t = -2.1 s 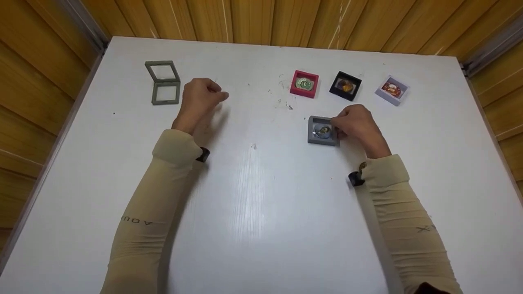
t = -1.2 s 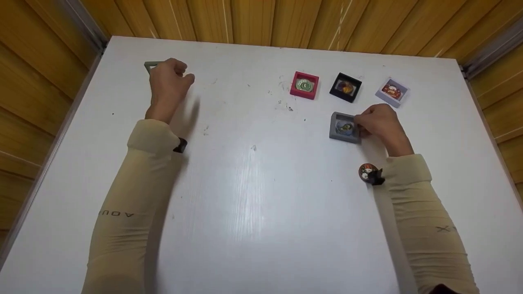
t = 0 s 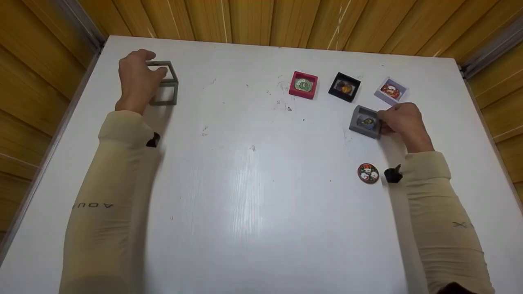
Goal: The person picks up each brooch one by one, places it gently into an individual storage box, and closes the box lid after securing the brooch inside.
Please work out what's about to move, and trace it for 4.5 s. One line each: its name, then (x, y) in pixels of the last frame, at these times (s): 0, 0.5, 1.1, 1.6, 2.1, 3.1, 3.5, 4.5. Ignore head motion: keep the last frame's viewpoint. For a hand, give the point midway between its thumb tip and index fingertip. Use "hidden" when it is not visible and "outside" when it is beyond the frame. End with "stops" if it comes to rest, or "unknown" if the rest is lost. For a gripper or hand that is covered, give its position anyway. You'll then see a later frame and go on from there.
gray square display box with brooch: (365, 123) (377, 121) (384, 121) (389, 122) stops
left hand: (163, 62) (162, 66) (155, 65) (152, 65) (153, 64) (155, 65) (155, 66) (160, 70)
right hand: (386, 120) (398, 119) (406, 120) (413, 120) (414, 121) (417, 121) (421, 122) (410, 127)

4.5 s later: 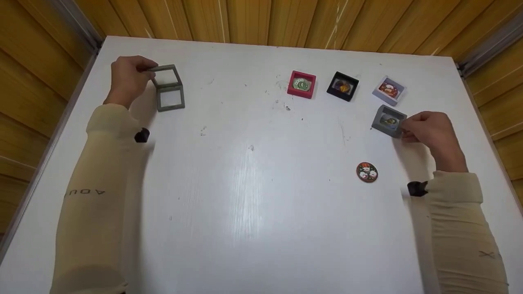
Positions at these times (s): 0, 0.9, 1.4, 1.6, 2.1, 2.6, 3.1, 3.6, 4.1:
olive green hinged display box: (168, 88) (188, 93) (194, 97) (197, 98) (201, 100) stops
left hand: (158, 70) (180, 76) (187, 80) (189, 81) (195, 83) stops
right hand: (408, 125) (386, 148) (377, 156) (375, 159) (374, 167) (371, 169) (371, 170) (372, 170) (373, 166)

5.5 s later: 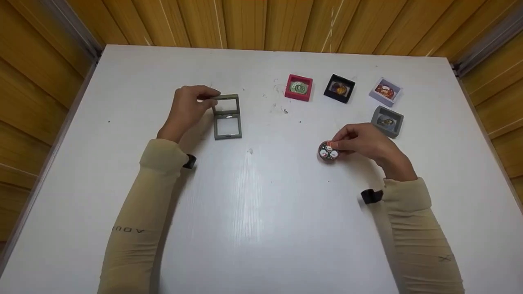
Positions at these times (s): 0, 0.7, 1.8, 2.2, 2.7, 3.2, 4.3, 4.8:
olive green hinged display box: (226, 117) (246, 124) (267, 133) (276, 135) (281, 140) stops
round brooch with white and red figures: (328, 151) (318, 146) (299, 140) (293, 138) (285, 142) (283, 145) stops
left hand: (221, 100) (242, 108) (264, 116) (273, 118) (279, 121) stops
right hand: (337, 148) (327, 143) (307, 137) (301, 135) (294, 137) (291, 141) (291, 143) (296, 143)

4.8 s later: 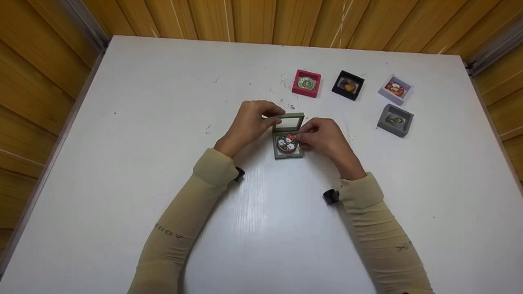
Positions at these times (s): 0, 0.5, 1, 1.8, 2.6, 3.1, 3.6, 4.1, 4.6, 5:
left hand: (287, 119) (286, 120) (287, 120) (287, 122) (286, 135) (285, 140) (283, 144) (285, 148) (285, 151) (278, 134)

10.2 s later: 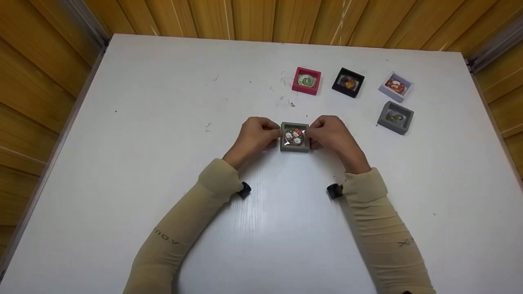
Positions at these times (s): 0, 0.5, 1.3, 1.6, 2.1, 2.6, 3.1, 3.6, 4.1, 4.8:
olive green hinged display box: (295, 136) (299, 134) (308, 131) (313, 130) (321, 127) (328, 122) (332, 117) (334, 111) stops
round brooch with white and red figures: (295, 136) (299, 134) (308, 131) (312, 129) (321, 126) (328, 121) (331, 116) (333, 111) stops
left hand: (285, 135) (287, 134) (300, 133) (305, 131) (313, 128) (321, 122) (325, 117) (326, 111) stops
right hand: (313, 136) (317, 133) (326, 131) (331, 130) (338, 128) (345, 123) (348, 118) (350, 113) stops

